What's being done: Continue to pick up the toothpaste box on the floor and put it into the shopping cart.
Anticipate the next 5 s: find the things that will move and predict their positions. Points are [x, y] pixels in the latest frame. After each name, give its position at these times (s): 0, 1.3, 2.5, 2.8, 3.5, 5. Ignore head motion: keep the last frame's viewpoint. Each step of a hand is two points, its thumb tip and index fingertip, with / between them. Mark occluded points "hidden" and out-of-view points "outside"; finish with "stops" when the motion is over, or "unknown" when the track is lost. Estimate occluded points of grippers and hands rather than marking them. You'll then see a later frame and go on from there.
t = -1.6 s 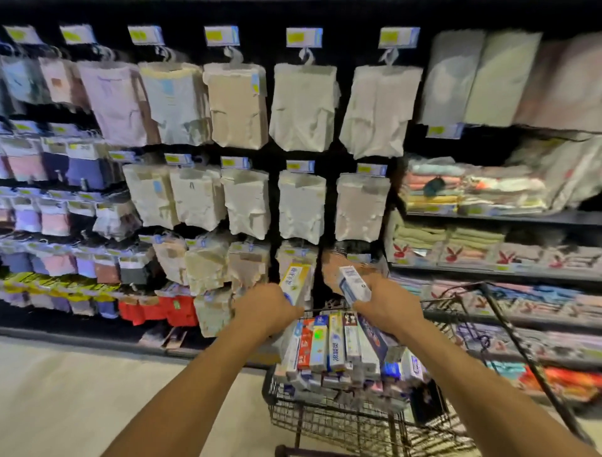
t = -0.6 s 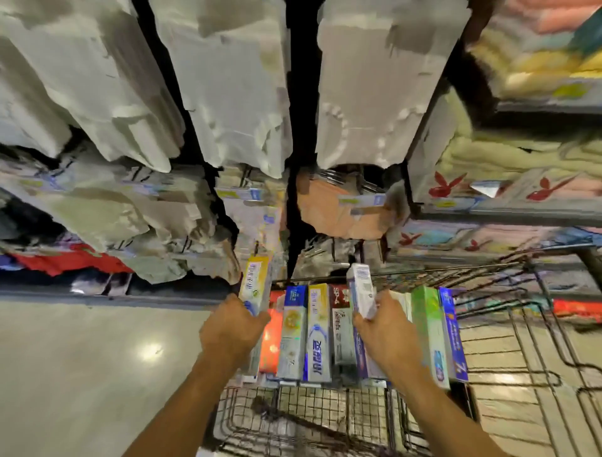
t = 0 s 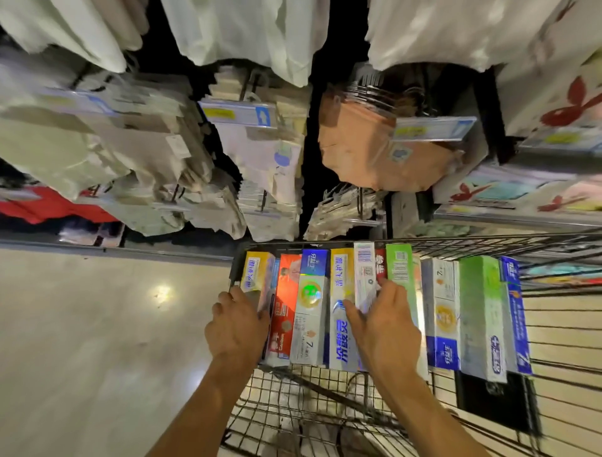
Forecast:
yellow and white toothpaste box: [254, 287] [248, 310] stops

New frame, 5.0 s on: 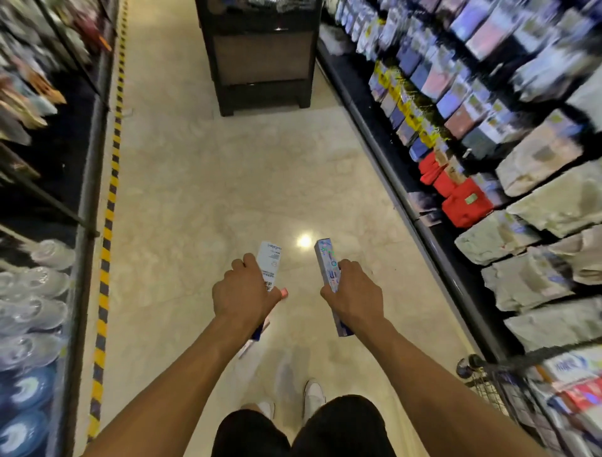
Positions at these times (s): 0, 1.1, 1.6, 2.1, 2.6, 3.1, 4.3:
white and navy toothpaste box: [265, 283] outside outside outside outside outside outside
light blue toothpaste box: [332, 283] outside outside outside outside outside hidden
left hand: [279, 287]/[249, 270] outside outside outside outside outside outside
right hand: [328, 285]/[339, 277] outside outside outside outside outside outside

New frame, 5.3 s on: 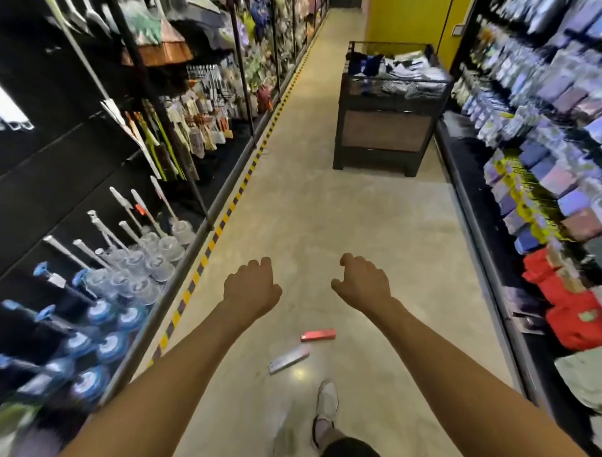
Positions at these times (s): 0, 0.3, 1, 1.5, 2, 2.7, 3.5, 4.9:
pink and silver toothpaste box: [289, 358] [289, 358] [289, 358] [289, 352] [296, 298] [340, 200] outside outside
red toothpaste box: [318, 335] [318, 335] [318, 335] [317, 328] [327, 297] [394, 216] outside outside
left hand: [276, 283]/[265, 268] [280, 284]/[274, 275] [293, 357]/[290, 344] [288, 362]/[283, 351] [297, 306]/[290, 300] [347, 205]/[335, 194] outside outside
right hand: [335, 281]/[344, 266] [312, 279]/[318, 269] [319, 344]/[319, 329] [316, 335]/[319, 327] [327, 305]/[334, 299] [382, 223]/[401, 228] outside outside

